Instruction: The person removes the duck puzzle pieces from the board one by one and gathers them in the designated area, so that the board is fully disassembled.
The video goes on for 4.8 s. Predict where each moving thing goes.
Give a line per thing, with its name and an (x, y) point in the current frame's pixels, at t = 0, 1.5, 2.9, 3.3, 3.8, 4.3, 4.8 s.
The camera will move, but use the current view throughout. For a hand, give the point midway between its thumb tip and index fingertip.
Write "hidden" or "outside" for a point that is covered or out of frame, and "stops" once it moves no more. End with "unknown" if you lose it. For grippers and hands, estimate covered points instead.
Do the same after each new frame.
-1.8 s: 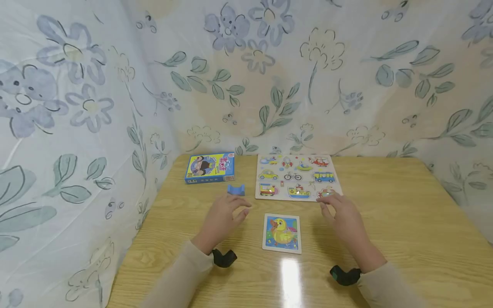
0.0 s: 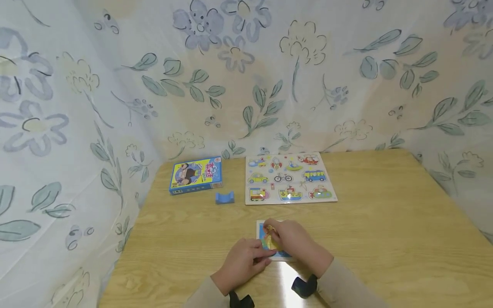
blue puzzle piece with orange beak: (265, 228) (265, 228) (268, 224) (294, 216) (319, 220) stops
right hand: (269, 231) (267, 231) (264, 224) (293, 219) (318, 223) (299, 219) (270, 230)

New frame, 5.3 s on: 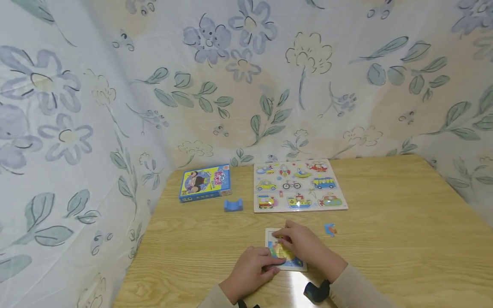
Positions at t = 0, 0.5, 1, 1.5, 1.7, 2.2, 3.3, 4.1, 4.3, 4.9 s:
yellow duck head puzzle piece: (283, 237) (283, 236) (282, 233) (292, 220) (309, 219) (352, 224) hidden (352, 228) stops
right hand: (278, 239) (277, 241) (278, 237) (288, 223) (305, 221) (348, 227) (318, 224) (290, 241) stops

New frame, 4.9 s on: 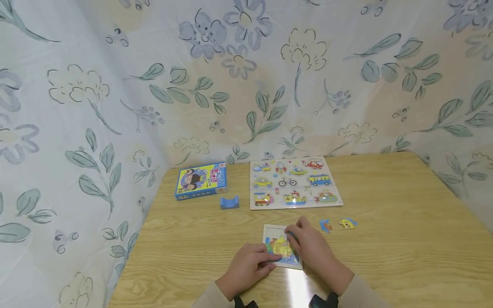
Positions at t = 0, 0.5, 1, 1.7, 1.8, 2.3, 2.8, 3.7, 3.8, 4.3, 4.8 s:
blue and green corner puzzle piece: (290, 234) (292, 232) (296, 230) (380, 219) (375, 221) (366, 222) (362, 222) stops
right hand: (288, 236) (288, 235) (292, 232) (375, 219) (371, 222) (363, 224) (360, 223) (268, 239) (267, 242) stops

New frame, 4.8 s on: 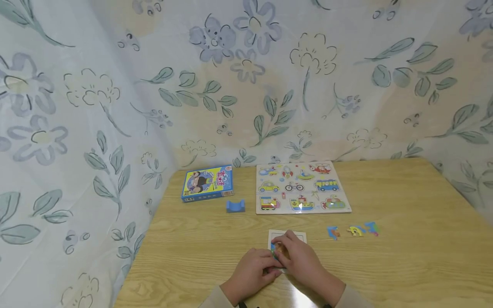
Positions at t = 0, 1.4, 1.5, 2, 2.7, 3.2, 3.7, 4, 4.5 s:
blue, green and yellow edge puzzle piece: (276, 248) (277, 250) (277, 250) (292, 247) (337, 254) stops
right hand: (274, 250) (277, 250) (277, 251) (290, 250) (338, 254) (338, 257) (318, 252) (287, 250) (285, 252)

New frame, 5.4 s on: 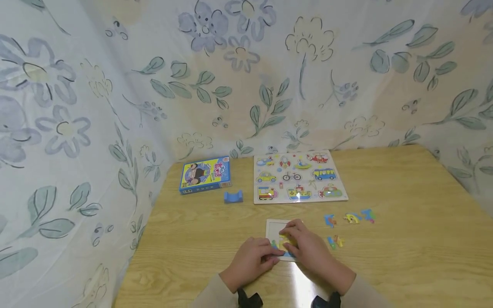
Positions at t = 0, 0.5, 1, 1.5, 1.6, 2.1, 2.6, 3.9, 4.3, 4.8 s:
yellow cross-shaped puzzle piece: (285, 240) (285, 236) (284, 236) (284, 235) (284, 235) (286, 234) (324, 228) (354, 240) stops
right hand: (284, 241) (284, 239) (285, 237) (285, 236) (285, 236) (287, 233) (324, 225) (358, 237) (358, 239) (319, 242)

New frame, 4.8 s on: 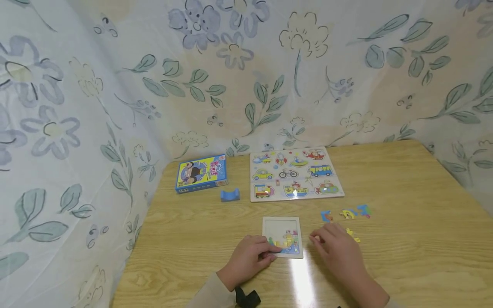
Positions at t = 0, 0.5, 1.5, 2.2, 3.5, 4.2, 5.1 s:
yellow and pink puzzle piece: (291, 235) (291, 235) (292, 241) (293, 238) (294, 238) (366, 222) (368, 234)
right hand: (315, 239) (293, 240) (296, 243) (296, 240) (297, 241) (367, 220) (372, 230)

